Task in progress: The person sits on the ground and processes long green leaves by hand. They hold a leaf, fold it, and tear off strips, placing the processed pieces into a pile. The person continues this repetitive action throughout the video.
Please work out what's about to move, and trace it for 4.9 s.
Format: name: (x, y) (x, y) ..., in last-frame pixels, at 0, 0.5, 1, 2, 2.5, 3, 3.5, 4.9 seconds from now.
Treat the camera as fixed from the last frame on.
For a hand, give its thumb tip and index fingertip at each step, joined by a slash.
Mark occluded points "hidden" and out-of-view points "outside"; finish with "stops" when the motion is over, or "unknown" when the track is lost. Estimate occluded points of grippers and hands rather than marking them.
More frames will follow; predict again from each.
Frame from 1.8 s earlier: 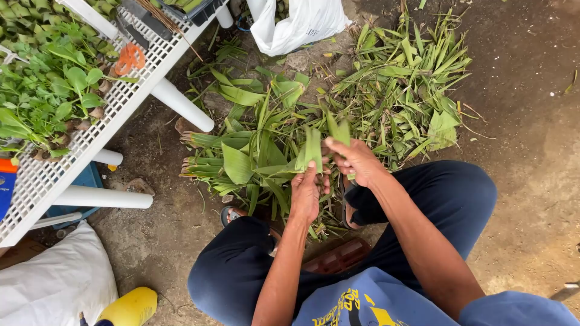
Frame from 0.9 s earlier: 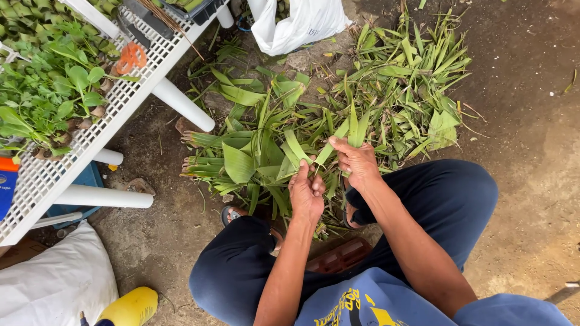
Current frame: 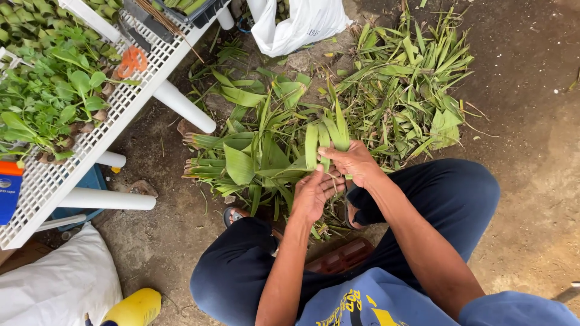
broad green banana leaf: (316, 148) (297, 155) (276, 146) (298, 147) (300, 146) (302, 148) (303, 148) (280, 157)
bunch of green leaf strips: (339, 129) (360, 129) (408, 102) (346, 128) (337, 133) (335, 133) (336, 133) (451, 77)
left hand: (319, 167)/(330, 169) (302, 163)/(304, 157) (287, 161)/(283, 153) (304, 165)/(302, 158) (306, 163)/(303, 159) (305, 163)/(302, 158) (308, 164)/(304, 159) (285, 169)/(287, 167)
right hand: (318, 150)/(326, 152) (337, 144)/(344, 145) (394, 107)/(393, 103) (323, 145)/(323, 151) (314, 162)/(316, 154) (314, 163)/(314, 157) (318, 164)/(320, 156) (446, 65)/(433, 62)

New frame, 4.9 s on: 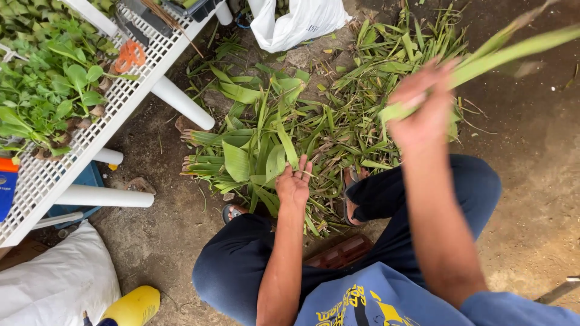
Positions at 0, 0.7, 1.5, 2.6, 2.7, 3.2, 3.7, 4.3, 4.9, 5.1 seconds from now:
broad green banana leaf: (282, 154) (292, 152) (279, 146) (304, 148) (305, 148) (323, 144) (302, 146) (305, 145) (309, 150) (311, 151)
bunch of green leaf strips: (458, 74) (338, 124) (401, 93) (341, 156) (353, 149) (345, 132) (352, 127) (356, 128) (361, 124) (357, 122)
left hand: (286, 166)/(289, 165) (296, 159)/(295, 163) (287, 161)/(290, 153) (306, 159)/(306, 159) (307, 159)/(309, 157) (303, 157)/(323, 157) (318, 164)/(311, 155) (319, 165)/(312, 157) (323, 168)/(316, 162) (323, 167)/(317, 162)
right hand: (454, 61)/(440, 58) (313, 140)/(316, 145) (396, 84)/(396, 86) (332, 144)/(327, 148) (342, 140)/(332, 143) (322, 152)/(324, 151) (328, 150)/(329, 141) (331, 146)/(333, 134) (338, 145)/(341, 128) (333, 149)/(333, 132)

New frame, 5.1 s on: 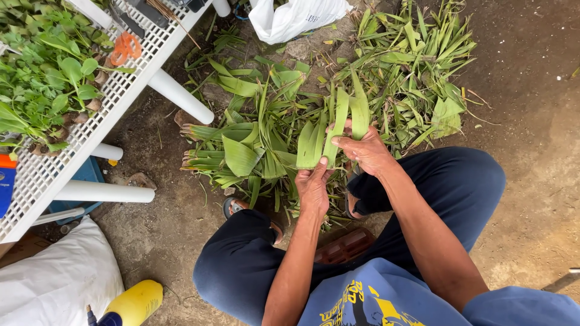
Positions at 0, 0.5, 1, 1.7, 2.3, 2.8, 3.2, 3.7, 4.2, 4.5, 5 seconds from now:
broad green banana leaf: (312, 145) (317, 144) (325, 136) (316, 155) (315, 139) (297, 139) (288, 137) (297, 136) (290, 135) (285, 135) (300, 135)
bunch of green leaf strips: (359, 115) (364, 115) (344, 121) (356, 123) (370, 120) (364, 129) (400, 103) (344, 121) (371, 118) (456, 88) (333, 122)
left hand: (324, 161)/(318, 156) (332, 160)/(330, 161) (318, 144)/(318, 144) (287, 143)/(293, 164) (306, 154)/(303, 151) (301, 155)/(295, 148) (289, 156)/(281, 148) (297, 159)/(288, 151) (289, 159)/(283, 150) (285, 159)/(279, 151) (296, 158)/(291, 150)
right hand: (334, 142)/(334, 126) (338, 131)/(340, 123) (331, 154)/(329, 143) (338, 152)/(337, 144) (341, 136)/(346, 133) (342, 133)/(348, 135) (374, 110)/(376, 109) (318, 144)/(325, 142) (345, 124)/(354, 124) (439, 79)/(414, 88) (315, 136)/(317, 139)

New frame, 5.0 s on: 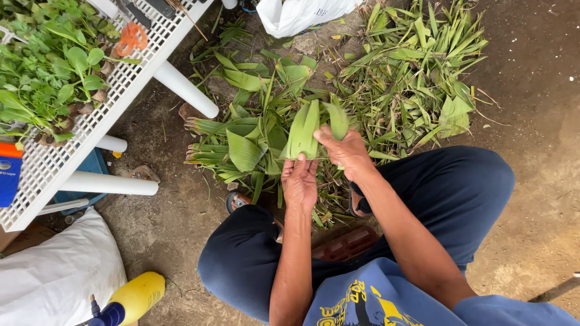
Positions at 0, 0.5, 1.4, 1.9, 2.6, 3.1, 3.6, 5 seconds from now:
broad green banana leaf: (304, 133) (303, 132) (304, 134) (306, 139) (288, 141) (292, 139) (304, 135) (295, 139)
bunch of green leaf strips: (337, 120) (354, 120) (353, 125) (341, 114) (361, 118) (379, 104) (341, 121) (464, 52)
left hand: (299, 156)/(294, 148) (297, 151)/(299, 147) (305, 161)/(299, 150) (304, 158)/(303, 153) (300, 154)/(300, 152) (299, 156)/(299, 152) (310, 155)/(307, 148) (290, 158)/(292, 155)
right hand: (319, 134)/(321, 137) (331, 134)/(334, 131) (339, 121)/(335, 126) (313, 144)/(316, 136) (332, 122)/(336, 132) (363, 104)/(365, 102) (320, 142)/(323, 143) (412, 71)/(417, 59)

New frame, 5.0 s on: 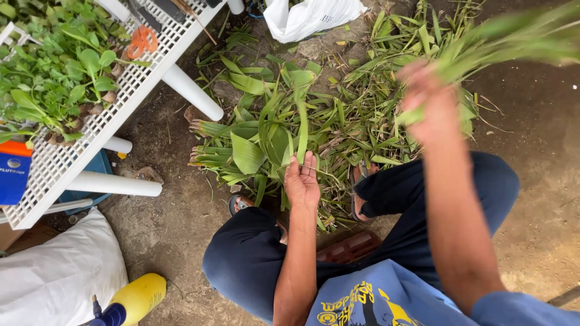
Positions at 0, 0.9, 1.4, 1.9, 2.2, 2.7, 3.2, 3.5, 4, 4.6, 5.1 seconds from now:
broad green banana leaf: (298, 140) (301, 149) (312, 143) (324, 146) (321, 144) (322, 140) (334, 128) (324, 134) (311, 138) (316, 141) (319, 137)
bunch of green leaf strips: (467, 56) (369, 134) (399, 115) (378, 136) (365, 154) (356, 149) (372, 132) (370, 139) (366, 137) (393, 119) (364, 127)
left hand: (293, 159)/(294, 156) (298, 162)/(300, 157) (307, 159)/(309, 154) (318, 159)/(321, 156) (317, 157)/(319, 155) (320, 157)/(323, 154) (303, 150)/(340, 167) (303, 152)/(309, 143) (307, 161)/(297, 147) (311, 167)/(304, 154) (314, 161)/(307, 146)
right hand: (415, 74)/(420, 63) (357, 132)/(360, 131) (372, 120)/(365, 122) (363, 133)/(362, 151) (344, 155)/(337, 171) (335, 155)/(340, 165) (339, 146)/(348, 144) (338, 153)/(349, 149) (333, 155)/(344, 146) (362, 136)/(353, 145) (336, 151)/(340, 145)

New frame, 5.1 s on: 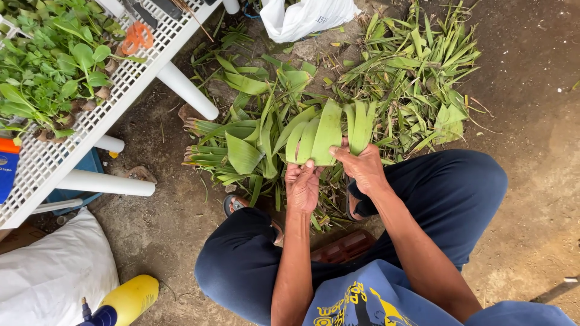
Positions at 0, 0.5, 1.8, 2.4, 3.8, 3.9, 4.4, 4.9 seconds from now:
broad green banana leaf: (315, 138) (320, 136) (328, 132) (317, 135) (307, 139) (309, 139) stops
bunch of green leaf strips: (360, 128) (365, 126) (365, 122) (364, 122) (353, 123) (342, 123) stops
left hand: (311, 161)/(304, 146) (314, 164)/(312, 157) (301, 152)/(327, 146) (311, 160)/(307, 149) (305, 155)/(302, 150) (307, 155)/(305, 150) (312, 157)/(308, 152) (314, 157)/(308, 150)
right hand: (332, 152)/(336, 145) (334, 149)/(340, 140) (336, 147)/(342, 139) (331, 144)/(338, 133) (328, 139)/(331, 147) (322, 147)/(325, 148) stops

